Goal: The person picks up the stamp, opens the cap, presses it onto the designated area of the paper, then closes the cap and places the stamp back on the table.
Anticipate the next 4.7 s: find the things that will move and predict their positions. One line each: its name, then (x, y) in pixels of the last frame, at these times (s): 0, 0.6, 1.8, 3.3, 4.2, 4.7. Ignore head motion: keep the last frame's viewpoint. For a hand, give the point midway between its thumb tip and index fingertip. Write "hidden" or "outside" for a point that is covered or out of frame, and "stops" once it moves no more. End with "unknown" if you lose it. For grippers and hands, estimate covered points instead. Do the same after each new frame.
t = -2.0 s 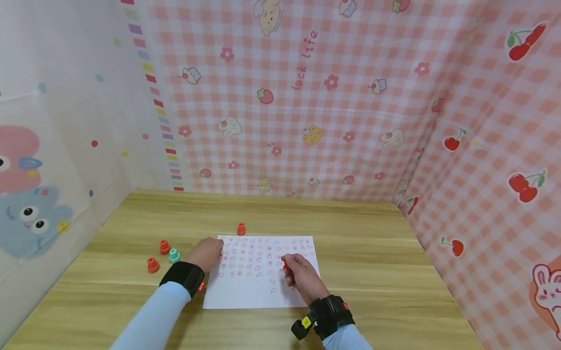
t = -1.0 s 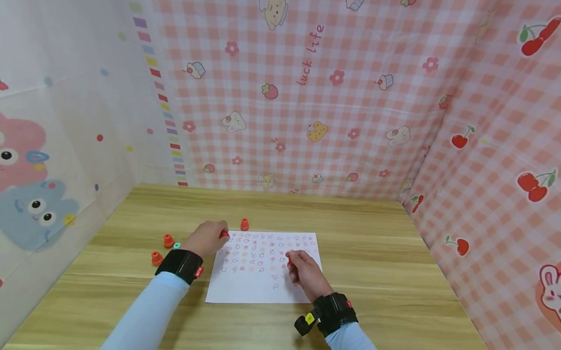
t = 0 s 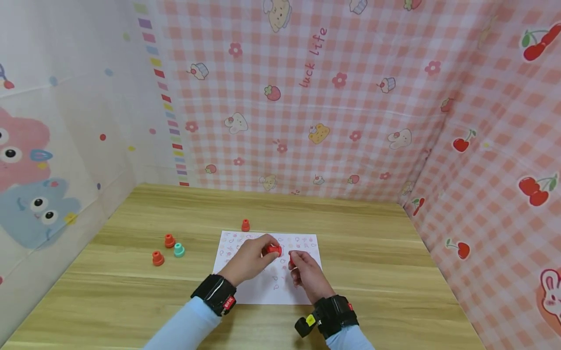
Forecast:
red stamp: (274, 250) (281, 257) (282, 255) (224, 222) (219, 229) (216, 230)
left hand: (277, 249) (283, 255) (286, 255) (228, 218) (220, 223) (217, 217)

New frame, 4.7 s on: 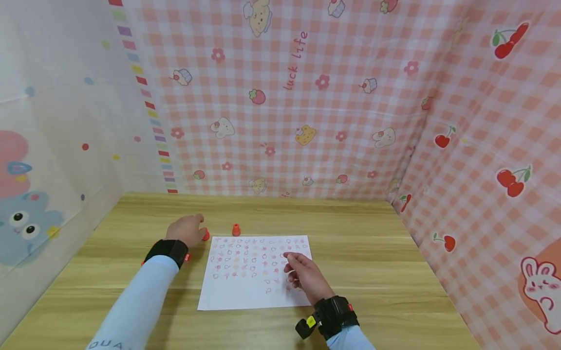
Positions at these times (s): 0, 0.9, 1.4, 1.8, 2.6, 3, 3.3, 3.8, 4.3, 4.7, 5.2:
red stamp: (158, 250) (158, 250) (160, 253) (161, 251) (163, 238) (173, 225) (185, 221) (212, 230) (241, 241) (264, 253) (276, 262)
left hand: (206, 222) (171, 234) (163, 245) (162, 245) (164, 236) (175, 226) (191, 224) (216, 230) (244, 241) (265, 252) (278, 261)

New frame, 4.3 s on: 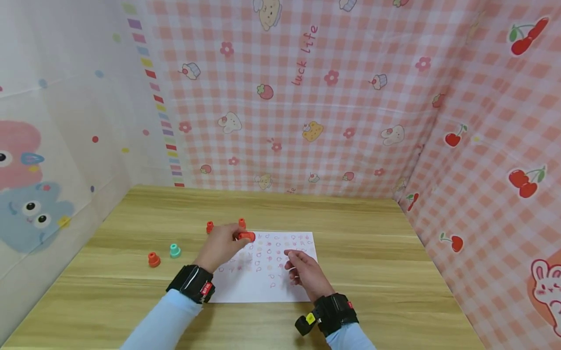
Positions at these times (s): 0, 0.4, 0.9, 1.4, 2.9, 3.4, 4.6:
red stamp: (247, 236) (270, 249) (281, 258) (283, 259) (255, 244) (225, 244) (217, 255)
left hand: (249, 237) (270, 248) (284, 257) (284, 257) (259, 244) (229, 245) (220, 256)

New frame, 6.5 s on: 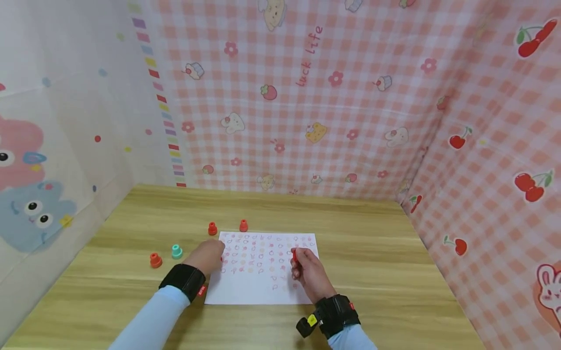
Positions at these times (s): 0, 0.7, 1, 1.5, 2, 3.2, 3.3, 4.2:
red stamp: (222, 259) (222, 259) (222, 258) (222, 258) (220, 257) (279, 252) (281, 253) (288, 255)
left hand: (224, 254) (223, 254) (223, 254) (224, 254) (223, 253) (281, 251) (283, 253) (291, 254)

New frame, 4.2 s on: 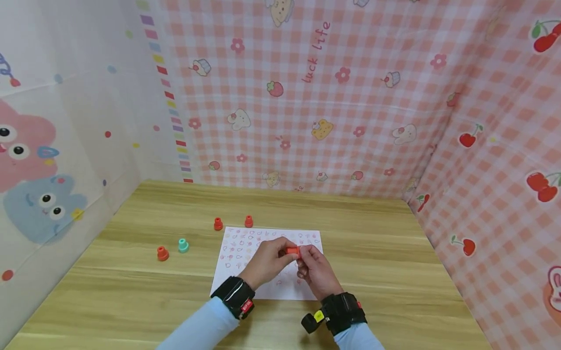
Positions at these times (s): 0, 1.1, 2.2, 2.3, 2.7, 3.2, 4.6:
red stamp: (293, 252) (291, 244) (226, 212) (221, 212) (207, 214) (198, 222) (203, 235)
left hand: (296, 251) (290, 243) (230, 211) (226, 210) (212, 213) (202, 220) (193, 235)
right hand: (297, 246) (295, 243) (294, 249) (293, 251) (294, 261) (299, 267) (299, 269)

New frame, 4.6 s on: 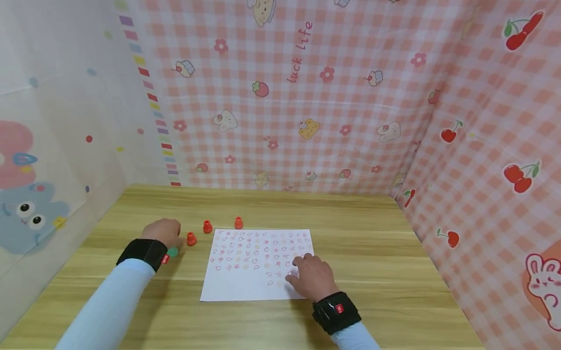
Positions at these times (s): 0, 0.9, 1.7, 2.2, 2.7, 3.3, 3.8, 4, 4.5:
mint green stamp: (173, 251) (175, 253) (181, 248) (191, 245) (214, 245) (242, 247) (260, 248) (266, 252) (274, 256)
mint green stamp cap: hidden hidden hidden hidden hidden hidden (266, 249) (273, 253) (279, 256)
left hand: (181, 239) (178, 245) (183, 246) (195, 246) (218, 245) (244, 246) (262, 247) (267, 250) (276, 255)
right hand: (289, 268) (288, 268) (288, 267) (288, 267) (287, 264) (281, 259) (277, 252) stops

